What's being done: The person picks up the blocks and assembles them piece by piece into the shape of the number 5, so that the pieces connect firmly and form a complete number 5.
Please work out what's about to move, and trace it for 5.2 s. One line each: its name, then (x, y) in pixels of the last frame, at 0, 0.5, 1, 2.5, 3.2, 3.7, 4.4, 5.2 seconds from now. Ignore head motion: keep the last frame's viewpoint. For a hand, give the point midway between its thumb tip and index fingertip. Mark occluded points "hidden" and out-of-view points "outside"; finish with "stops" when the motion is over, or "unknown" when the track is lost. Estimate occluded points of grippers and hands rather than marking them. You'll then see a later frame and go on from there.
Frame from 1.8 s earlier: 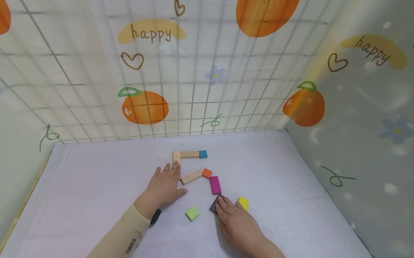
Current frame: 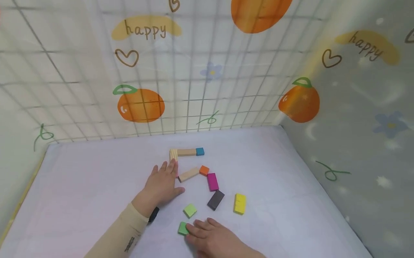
yellow rectangular block: (240, 204) (239, 204) (237, 204) (208, 223) (207, 222) (206, 220) stops
green square block: (184, 229) (169, 236) stops
right hand: (202, 241) (238, 205) (250, 211) (226, 226) (223, 227) (222, 226) (220, 227) (220, 228)

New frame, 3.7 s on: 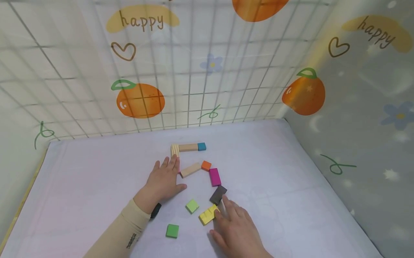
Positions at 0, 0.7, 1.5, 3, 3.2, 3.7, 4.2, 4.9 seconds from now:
light green square block: (192, 206) (192, 206) (192, 206) (191, 206) (190, 214) (192, 219) stops
right hand: (225, 220) (223, 221) (223, 223) (202, 218) (201, 227) (212, 229) (205, 233) (205, 235)

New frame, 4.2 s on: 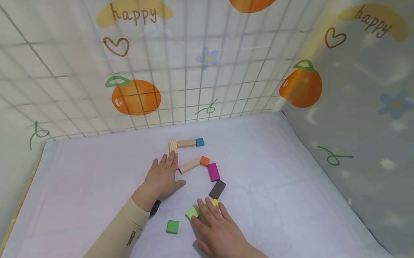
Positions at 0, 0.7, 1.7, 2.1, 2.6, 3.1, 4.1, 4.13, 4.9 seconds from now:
green square block: (173, 226) (173, 226) (173, 226) (173, 226) (173, 226) (175, 218) (175, 208) (175, 208) (178, 205)
right hand: (205, 227) (206, 229) (209, 227) (208, 226) outside (176, 253) (198, 208) stops

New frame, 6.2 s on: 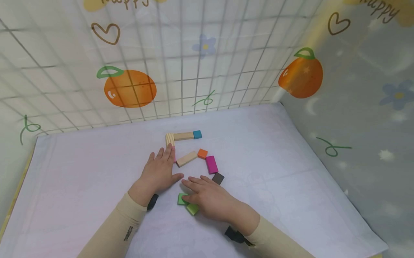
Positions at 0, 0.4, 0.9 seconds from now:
right hand: (203, 197) (210, 190) (217, 185)

